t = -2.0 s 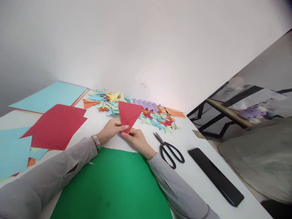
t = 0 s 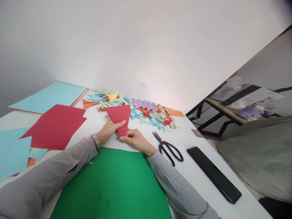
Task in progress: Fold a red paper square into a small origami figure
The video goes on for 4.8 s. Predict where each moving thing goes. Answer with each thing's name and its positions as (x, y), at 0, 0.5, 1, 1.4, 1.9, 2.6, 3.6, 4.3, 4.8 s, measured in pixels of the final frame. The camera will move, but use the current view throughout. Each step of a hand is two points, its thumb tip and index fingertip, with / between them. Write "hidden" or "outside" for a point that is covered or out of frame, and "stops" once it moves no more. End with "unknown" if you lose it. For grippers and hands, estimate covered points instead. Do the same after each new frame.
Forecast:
folded red origami paper: (120, 117) (119, 118) (127, 118) (126, 121) (127, 121) (127, 125) (120, 114) (122, 116) (121, 114)
left hand: (127, 120)/(126, 119) (125, 119)/(124, 118) (130, 128)/(128, 132) (130, 138)/(128, 138) (131, 137)/(132, 139) (128, 141)/(130, 138) (125, 117)/(123, 127) (111, 108)/(119, 119) (130, 125)/(125, 130)
right hand: (119, 138)/(122, 142) (118, 139)/(125, 144) (125, 128)/(126, 139) (131, 124)/(129, 136) (136, 124)/(131, 139) (136, 121)/(137, 131) (123, 130)/(126, 140) (127, 130)/(130, 137) (124, 130)/(126, 139)

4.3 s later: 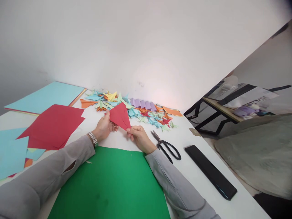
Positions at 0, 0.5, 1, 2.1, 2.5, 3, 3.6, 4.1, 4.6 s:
folded red origami paper: (120, 116) (119, 113) (117, 113) (116, 112) (115, 113) (128, 119) (127, 120) (127, 120) (126, 118)
left hand: (110, 108)/(117, 119) (128, 124)/(123, 129) (123, 116)/(121, 125) (128, 124)/(124, 125) (124, 121)/(121, 123) (121, 121)/(120, 112) (125, 127)/(126, 123) (124, 125)/(125, 124) (125, 122)/(125, 127)
right hand: (126, 129)/(128, 136) (122, 130)/(124, 138) (121, 131)/(124, 139) (128, 124)/(126, 123) (127, 127)/(122, 121) (131, 125)/(128, 120) (128, 126)/(126, 123) (126, 128)/(126, 125) (130, 123)/(127, 128)

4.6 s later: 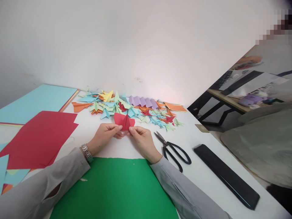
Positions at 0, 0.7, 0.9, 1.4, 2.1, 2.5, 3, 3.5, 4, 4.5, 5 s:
left hand: (124, 126)/(124, 132) (125, 128)/(124, 132) (125, 129)/(126, 128) (125, 127)/(124, 131) (125, 126)/(124, 132) (126, 125)/(122, 132) (126, 127)/(126, 132) (126, 128)/(122, 131) (126, 128)/(120, 130) (127, 128)/(115, 128) (126, 127)/(117, 120)
right hand: (129, 127)/(127, 132) (127, 129)/(126, 128) (127, 129)/(126, 128) (128, 128)/(127, 131) (129, 127)/(129, 132) (129, 126)/(128, 133) (127, 128)/(127, 132) (127, 128)/(128, 131) (127, 128)/(131, 128) (127, 128)/(132, 125) (127, 129)/(129, 122)

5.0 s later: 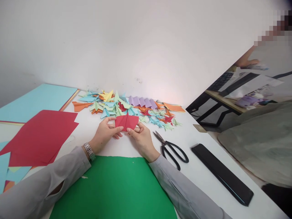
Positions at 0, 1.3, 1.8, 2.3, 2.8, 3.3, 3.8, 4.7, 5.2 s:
folded red origami paper: (126, 122) (123, 124) (122, 124) (120, 123) (118, 121) (123, 125) (124, 125) (129, 123) (130, 123)
left hand: (126, 126)/(117, 120) (125, 127)/(122, 128) (123, 126)/(121, 127) (123, 124)/(119, 127) (121, 123)/(119, 123) (125, 127)/(123, 125) (126, 127)/(125, 124) (128, 130)/(120, 135) (125, 124)/(122, 133)
right hand: (126, 128)/(129, 122) (123, 132)/(123, 131) (125, 128)/(123, 132) (123, 129)/(124, 137) (128, 124)/(126, 137) (122, 132)/(121, 131) (122, 132)/(121, 126) (126, 128)/(128, 131) (127, 128)/(129, 129)

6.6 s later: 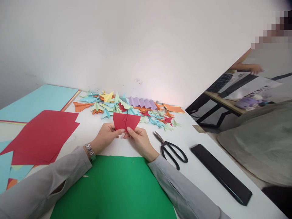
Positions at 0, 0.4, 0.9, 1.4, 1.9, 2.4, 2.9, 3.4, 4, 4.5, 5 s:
folded red origami paper: (126, 122) (125, 122) (125, 120) (122, 119) (126, 120) (127, 121) (127, 125) (124, 136) (123, 143) (123, 143) (124, 141)
left hand: (128, 129)/(124, 131) (128, 130)/(125, 131) (126, 128)/(123, 130) (125, 126)/(121, 129) (122, 123)/(121, 121) (123, 129)/(124, 122) (122, 123)/(122, 129) (126, 129)/(124, 127) (126, 133)/(124, 135) (126, 133)/(121, 135) (127, 132)/(118, 133)
right hand: (127, 127)/(125, 135) (126, 128)/(126, 136) (128, 126)/(126, 137) (130, 124)/(128, 133) (129, 126)/(129, 134) (130, 125)/(130, 133) (139, 121)/(138, 118) (129, 128)/(128, 129) (125, 131)/(126, 133) (125, 131)/(128, 135) (126, 130)/(133, 134)

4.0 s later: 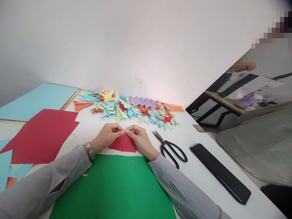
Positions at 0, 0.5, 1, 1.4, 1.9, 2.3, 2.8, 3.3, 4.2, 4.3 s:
left hand: (126, 132)/(124, 134) (126, 132)/(121, 135) (127, 131)/(118, 132) (126, 126)/(118, 130) (126, 127)/(122, 133) (126, 127)/(123, 131) (126, 131)/(123, 135) (126, 129)/(119, 133) (125, 126)/(120, 133) (125, 126)/(119, 133)
right hand: (125, 130)/(126, 133) (125, 130)/(127, 135) (126, 129)/(132, 133) (130, 125)/(133, 133) (125, 131)/(129, 135) (128, 127)/(132, 135) (125, 130)/(129, 136) (126, 128)/(130, 134) (125, 128)/(130, 135) (126, 128)/(132, 136)

